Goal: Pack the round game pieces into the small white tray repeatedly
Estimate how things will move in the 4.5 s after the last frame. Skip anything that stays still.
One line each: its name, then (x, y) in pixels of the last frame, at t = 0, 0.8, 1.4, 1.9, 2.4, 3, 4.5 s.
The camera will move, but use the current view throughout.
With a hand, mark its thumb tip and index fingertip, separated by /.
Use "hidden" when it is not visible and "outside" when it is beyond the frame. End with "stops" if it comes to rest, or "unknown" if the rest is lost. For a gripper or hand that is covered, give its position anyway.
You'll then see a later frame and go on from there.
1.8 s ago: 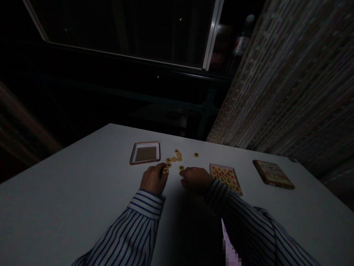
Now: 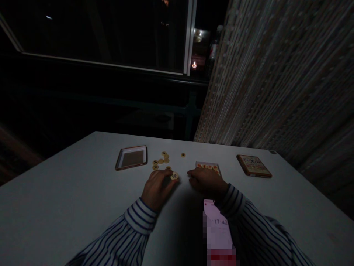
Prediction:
round wooden game piece: (174, 176) (191, 173) (203, 169) (207, 167) (204, 168) (204, 170) hidden
left hand: (176, 181)/(173, 175) (192, 178)/(191, 171) (203, 173)/(202, 166) (207, 171)/(204, 165) (204, 169)/(199, 168) (204, 170)/(199, 168) (201, 176)/(201, 171)
right hand: (192, 181)/(187, 174) (201, 173)/(197, 175) (206, 167)/(204, 167) (209, 167)/(206, 167) (206, 167)/(202, 168) (205, 175)/(202, 168) (222, 174)/(219, 169)

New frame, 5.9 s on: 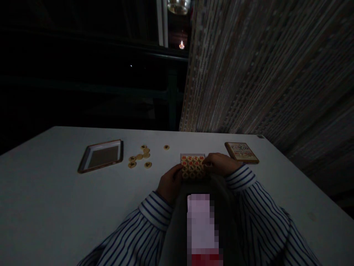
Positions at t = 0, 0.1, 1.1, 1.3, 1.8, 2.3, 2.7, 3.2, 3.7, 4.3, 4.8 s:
left hand: (183, 171)/(186, 166) (182, 172)/(186, 166) (182, 173)/(186, 166) (183, 172)/(186, 166) (183, 172)/(186, 166) (183, 173)/(186, 166) (183, 172)/(186, 166) (184, 173)/(186, 166) (187, 180)/(185, 165) stops
right hand: (207, 169)/(204, 166) (207, 166)/(204, 165) (208, 166)/(205, 166) (208, 166)/(204, 166) (208, 167)/(205, 167) (209, 167)/(205, 166) (210, 166)/(205, 165) (210, 161)/(208, 160) stops

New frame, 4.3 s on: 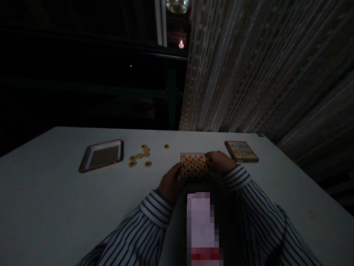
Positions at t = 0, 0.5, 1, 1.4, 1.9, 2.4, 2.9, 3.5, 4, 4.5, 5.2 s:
left hand: (187, 178)/(186, 163) (187, 179)/(186, 163) (187, 178)/(187, 163) (186, 176)/(185, 164) (182, 169)/(182, 166) (179, 166)/(178, 166) (166, 160)/(165, 161) (134, 159)/(135, 159) (131, 167)/(128, 161) (132, 168)/(130, 161) (132, 164)/(131, 158)
right hand: (207, 162)/(206, 160) (208, 162)/(206, 159) (208, 162)/(207, 160) (208, 160)/(206, 158) (206, 155)/(207, 157) (206, 154)/(207, 155) (203, 155)/(204, 158) (195, 159)/(196, 161) (170, 162)/(172, 164) (149, 165)/(150, 165) (150, 165)/(152, 166)

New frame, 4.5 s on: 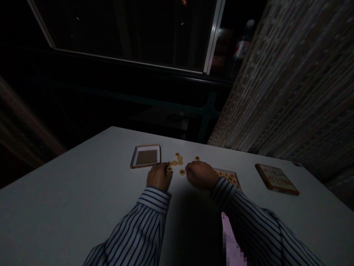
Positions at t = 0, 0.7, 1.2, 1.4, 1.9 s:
round wooden game piece: (169, 169) (173, 165) (177, 164) (179, 165) (186, 168)
left hand: (170, 171)/(169, 165) (174, 167)/(172, 162) (178, 168)/(176, 161) (180, 169)/(178, 162) (187, 172)/(185, 164)
right hand: (189, 172)/(187, 172) (190, 172)/(189, 173) (195, 172)/(193, 172) (197, 173)/(195, 172) (205, 175)/(201, 173)

